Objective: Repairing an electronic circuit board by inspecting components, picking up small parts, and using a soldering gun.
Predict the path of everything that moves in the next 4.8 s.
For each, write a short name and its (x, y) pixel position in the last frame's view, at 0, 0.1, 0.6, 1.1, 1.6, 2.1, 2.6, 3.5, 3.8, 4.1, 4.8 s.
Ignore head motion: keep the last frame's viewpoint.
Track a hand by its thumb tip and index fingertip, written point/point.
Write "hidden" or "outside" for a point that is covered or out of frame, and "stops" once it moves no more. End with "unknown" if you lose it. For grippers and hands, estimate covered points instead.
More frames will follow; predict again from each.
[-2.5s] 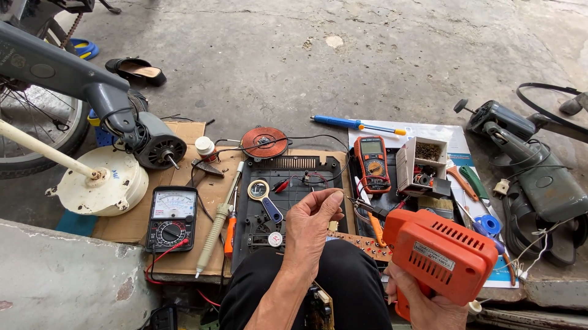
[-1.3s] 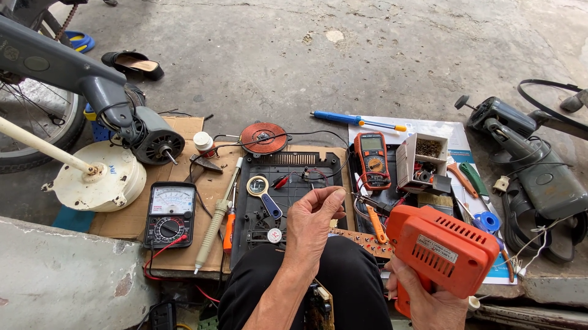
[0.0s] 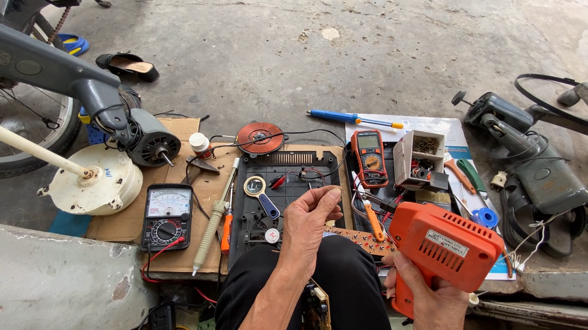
orange soldering gun: (441, 246) (447, 246) (441, 161) (428, 143) stops
green circuit board: (317, 305) (317, 305) hidden hidden hidden hidden (315, 321) outside outside (371, 325) (369, 327)
tiny electronic component with wire leads: (344, 189) (344, 190) (342, 187) (337, 187) (346, 225) (349, 245) (352, 250) (401, 283) (406, 283) (385, 272) (379, 274)
left hand: (338, 192)/(342, 191) (338, 192)/(342, 192) (337, 187)/(340, 188) (331, 189)/(334, 189) (338, 223)/(340, 217) (344, 258)/(344, 246) outside/(300, 298) outside/(346, 293) outside/(361, 287) (344, 324)/(350, 279) outside/(357, 285)
right hand: (399, 254)/(404, 246) (404, 253)/(408, 243) (433, 159)/(424, 169) (424, 138)/(417, 154) (375, 229)/(370, 221) (354, 256)/(349, 237) (359, 257)/(352, 246) (407, 300)/(407, 284) (412, 296)/(408, 291) (388, 285)/(387, 276) (384, 284)/(385, 276)

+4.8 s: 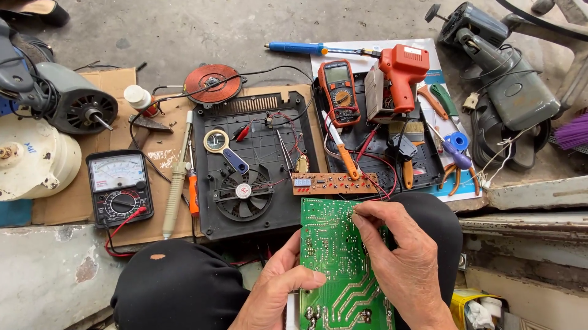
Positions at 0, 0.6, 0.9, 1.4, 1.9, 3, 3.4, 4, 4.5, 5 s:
left hand: (322, 272)/(330, 225) (325, 274)/(330, 227) (326, 277)/(331, 226) (326, 278)/(331, 226) (327, 278)/(330, 225) (326, 285)/(329, 224) (328, 285)/(327, 223) (330, 287)/(329, 225) (332, 290)/(330, 224) (330, 292)/(329, 225)

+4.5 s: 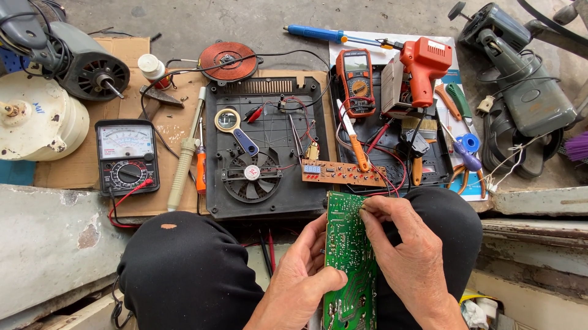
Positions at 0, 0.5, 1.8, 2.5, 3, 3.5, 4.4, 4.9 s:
green circuit board: (350, 262) (349, 261) (257, 175) (276, 176) stops
orange-handled pliers: (460, 170) (460, 170) (460, 170) (460, 170) (460, 170) (450, 173) (326, 160) (313, 159)
tiny electronic component with wire leads: (359, 207) (359, 207) (355, 176) (294, 193) hidden hidden (327, 97) (297, 105)
left hand: (344, 276)/(343, 212) (341, 278)/(341, 213) (237, 177)/(218, 165) (266, 196)/(269, 190) (191, 156)/(197, 163) unknown
right hand: (365, 217)/(366, 204) (363, 217)/(364, 206) (358, 182)/(360, 177) (319, 210)/(315, 198) (490, 182)/(483, 177) (453, 172)/(464, 175) (329, 176)/(318, 164) (306, 172)/(306, 149)

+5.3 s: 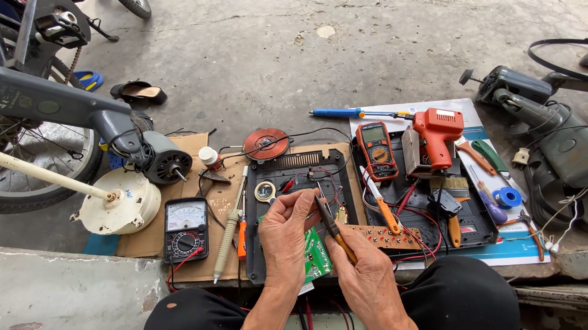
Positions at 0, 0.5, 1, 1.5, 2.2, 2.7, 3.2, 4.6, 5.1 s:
orange-handled pliers: (335, 233) (336, 231) (335, 232) (339, 233) (345, 252) stops
tiny electronic component with wire leads: (316, 192) (316, 192) (317, 194) (316, 190) (319, 208) (318, 213) (316, 216) stops
left hand: (309, 193)/(312, 194) (310, 202)/(314, 194) (312, 198)/(317, 196) (297, 191)/(299, 188) (307, 203)/(313, 202) (306, 207)/(311, 208) (306, 212)/(311, 212) stops
right hand: (328, 244)/(325, 224) (329, 240)/(328, 216) (329, 243)/(326, 225) (333, 247)/(326, 238) (345, 259)/(331, 264) (348, 262)/(331, 264) (346, 263)/(336, 275) (345, 266)/(341, 284) (343, 266)/(344, 286)

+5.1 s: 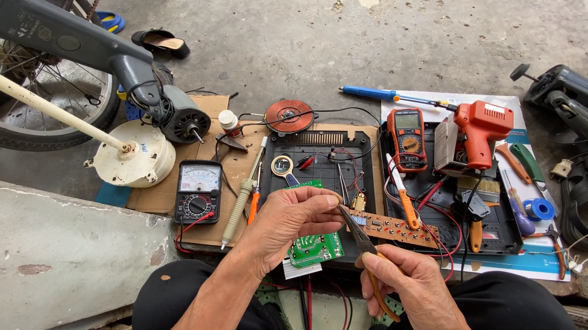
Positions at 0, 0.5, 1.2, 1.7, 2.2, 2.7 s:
right hand: (364, 257)/(362, 277) (364, 256)/(361, 278) (366, 258)/(351, 266) (364, 255)/(351, 272) (365, 254)/(351, 267) (365, 252)/(350, 264)

